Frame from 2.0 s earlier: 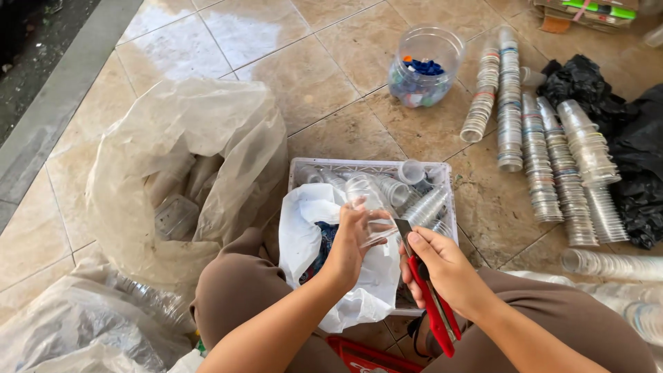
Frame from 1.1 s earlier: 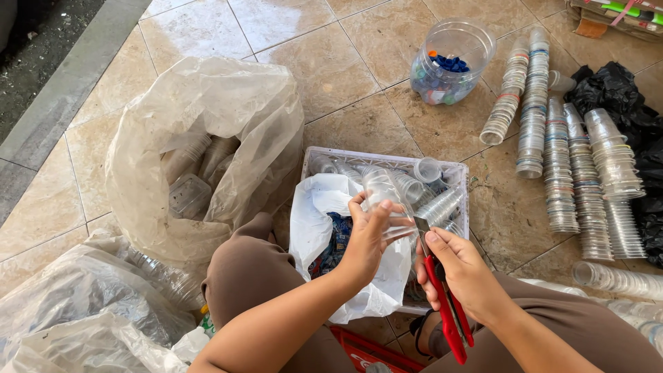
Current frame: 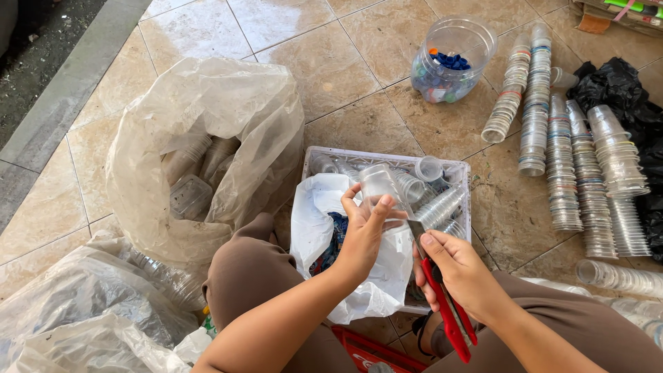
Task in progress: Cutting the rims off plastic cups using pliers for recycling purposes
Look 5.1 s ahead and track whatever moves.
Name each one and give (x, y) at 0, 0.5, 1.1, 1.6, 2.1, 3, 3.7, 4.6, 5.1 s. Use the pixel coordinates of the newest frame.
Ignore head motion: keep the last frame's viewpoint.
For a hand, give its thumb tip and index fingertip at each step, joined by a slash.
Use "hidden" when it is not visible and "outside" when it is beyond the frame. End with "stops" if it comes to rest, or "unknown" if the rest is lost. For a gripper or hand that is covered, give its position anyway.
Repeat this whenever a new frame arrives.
red-handled cutter: (441, 292) (456, 268) (406, 229) (405, 231) (400, 228) (419, 243) (409, 237) (417, 245) (416, 233)
clear plastic cup: (382, 197) (398, 216) (361, 206) (354, 217) (364, 223) (347, 208) (352, 210) (347, 208) (344, 208)
left hand: (387, 204)/(361, 185) (379, 199)/(390, 206) (346, 197)/(344, 198) (331, 203)/(351, 213) (344, 206)/(363, 216) (334, 201)/(328, 195) (350, 209)/(323, 190) (349, 213)/(316, 191) (349, 213)/(317, 191)
right hand: (425, 238)/(414, 259) (432, 242)/(431, 222) (388, 221)/(395, 222) (376, 232)/(379, 211) (384, 221)/(385, 222) (387, 233)/(384, 214) (382, 237)/(382, 234) (386, 229)/(382, 215) (383, 236)/(383, 222)

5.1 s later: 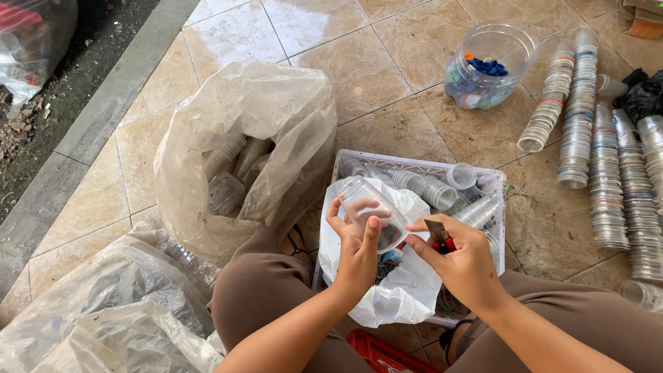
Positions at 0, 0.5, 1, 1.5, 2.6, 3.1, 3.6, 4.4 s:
red-handled cutter: (444, 242) (437, 248) (439, 243) (435, 261) hidden hidden hidden outside
clear plastic cup: (371, 214) (375, 215) (379, 212) (348, 198) (358, 195) (394, 189) (573, 242) (638, 335)
left hand: (376, 220)/(344, 196) (379, 221)/(345, 197) (388, 223)/(346, 195) (353, 202)/(326, 191) (354, 196)/(339, 181) (392, 187)/(373, 176) (565, 260)/(563, 211) (433, 225)/(414, 203)
right hand: (409, 244)/(410, 230) (411, 239)/(415, 235) (417, 244)/(418, 244) (409, 259)/(409, 257) (504, 218)/(507, 181) unknown

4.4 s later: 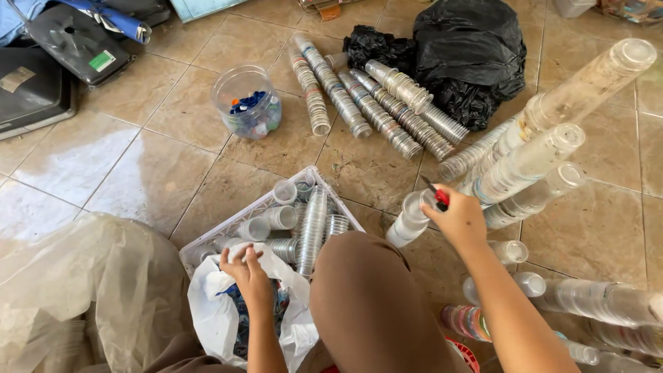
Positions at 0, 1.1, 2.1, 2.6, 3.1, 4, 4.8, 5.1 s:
red-handled cutter: (440, 197) (317, 190) (286, 207) (295, 211) (285, 237) (275, 289) (273, 320) (273, 318)
clear plastic cup: hidden hidden (321, 272) (267, 277) (251, 284) (172, 287) (166, 289) (166, 289)
stack of clear plastic cups: (312, 230) (312, 230) (314, 243) (290, 244) (278, 236) stops
left hand: (249, 250)/(229, 245) (312, 286)/(319, 287) (319, 274)/(320, 285) (276, 291)/(266, 284) (244, 305)/(239, 302) (193, 277)/(161, 267) (192, 274)/(179, 283) (187, 272)/(180, 279)
right hand: (426, 209)/(437, 187) (294, 172)/(293, 164) (260, 205)/(259, 197) (269, 221)/(263, 219) (278, 269)/(275, 255) (255, 274)/(260, 288) (247, 300)/(258, 319) (245, 298)/(254, 316)

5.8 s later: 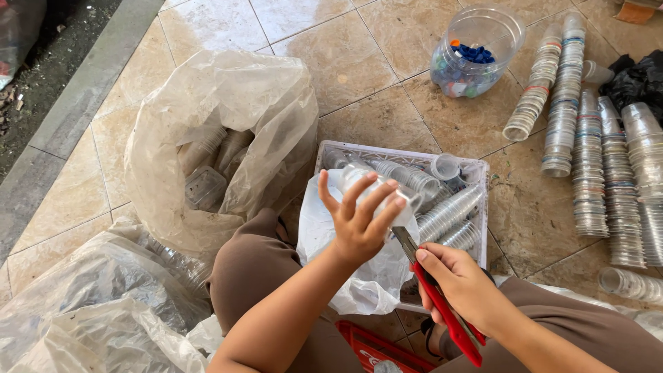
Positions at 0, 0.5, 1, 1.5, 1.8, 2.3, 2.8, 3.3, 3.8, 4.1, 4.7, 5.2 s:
red-handled cutter: (437, 295) (434, 294) (435, 302) (439, 291) (436, 299) (437, 299) (436, 301) (433, 300) (438, 298) (453, 288) (444, 258) (445, 262)
clear plastic cup: (375, 193) (383, 200) (379, 200) (376, 197) (379, 193) (379, 195) (381, 195) (378, 191) (379, 193) (371, 190) (420, 218) (408, 237)
left hand: (403, 198)/(406, 200) (400, 197)/(401, 198) (406, 199)/(404, 200) (393, 190)/(398, 194) (397, 191)/(402, 197) (396, 191)/(404, 198) (398, 189)/(407, 196) (391, 184)/(407, 195) (387, 185)/(409, 198) (391, 185)/(393, 190) (429, 223)/(410, 196) (427, 247)/(420, 213)
right hand: (422, 253)/(417, 276) (417, 251)/(410, 274) (415, 256)/(406, 278) (425, 250)/(418, 267) (418, 255)/(412, 273) (416, 255)/(410, 274) (415, 253)/(407, 272) (413, 246)/(406, 266) (415, 242)/(406, 263) (433, 230)/(419, 249) (419, 254)/(421, 252) (418, 261)/(419, 260)

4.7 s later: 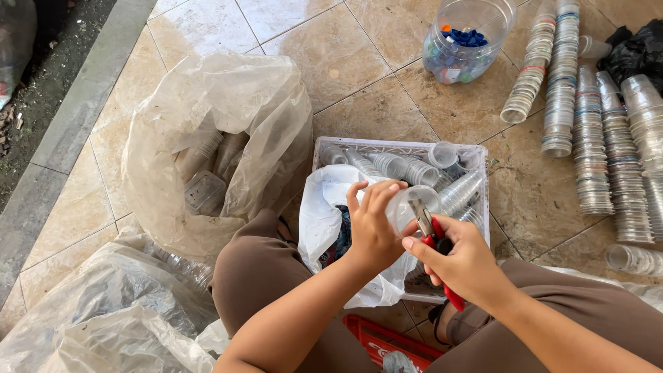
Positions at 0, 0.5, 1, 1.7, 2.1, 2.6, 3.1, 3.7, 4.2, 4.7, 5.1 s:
red-handled cutter: (436, 249) (437, 253) (438, 228) (451, 253) (476, 245) (500, 239) (509, 231) (492, 230) (497, 228) (480, 240) (461, 237)
clear plastic cup: (409, 210) (399, 229) (368, 304) (394, 259) (413, 246) (437, 225) (446, 207) (432, 198) (438, 198) (431, 177) (398, 175)
left hand: (420, 214)/(397, 189) (419, 239)/(410, 204) (386, 310)/(403, 294) (391, 300)/(394, 231) (423, 278)/(421, 207) (433, 276)/(436, 218) (414, 238)/(416, 227) (403, 216)/(398, 203) (410, 226)/(408, 222) (395, 204)/(394, 203) (388, 204)/(388, 202)
right hand: (410, 246)/(413, 244) (410, 253)/(411, 252) (420, 242)/(416, 231) (423, 247)/(414, 232) (447, 243)/(441, 220) (473, 235)/(471, 223) (485, 216)/(485, 205) (468, 221)/(470, 211) (475, 214)/(476, 203) (451, 230)/(455, 222) (457, 227)/(442, 212)

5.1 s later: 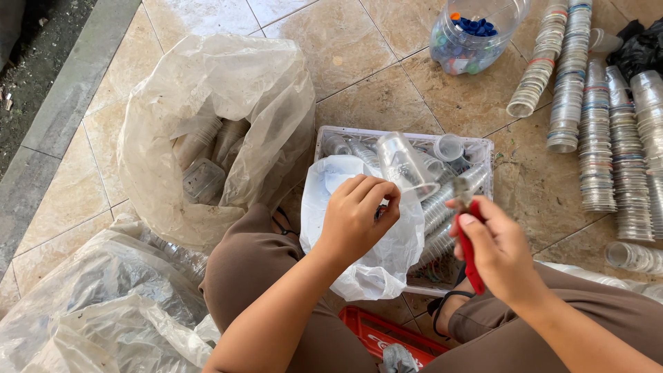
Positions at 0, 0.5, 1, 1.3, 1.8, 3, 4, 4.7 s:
red-handled cutter: (468, 233) (458, 268) (471, 241) (445, 264) (449, 254) (477, 248) (471, 239) (466, 274)
clear plastic cup: (406, 168) (401, 177) (424, 211) (412, 236) (415, 235) (413, 177) (397, 187) (388, 185)
left hand: (394, 199)/(395, 197) (405, 199)/(404, 195) (406, 208)/(408, 204) (414, 216)/(415, 212) (414, 219)/(416, 214) (402, 201)/(406, 195) (396, 189)/(401, 182) (396, 196)/(390, 167)
right hand: (465, 223)/(448, 207) (440, 230)/(433, 242) (461, 215)/(447, 209) (428, 256)/(422, 243) (430, 251)/(427, 239) (465, 221)/(447, 218) (468, 208)/(451, 216) (446, 224)/(437, 249)

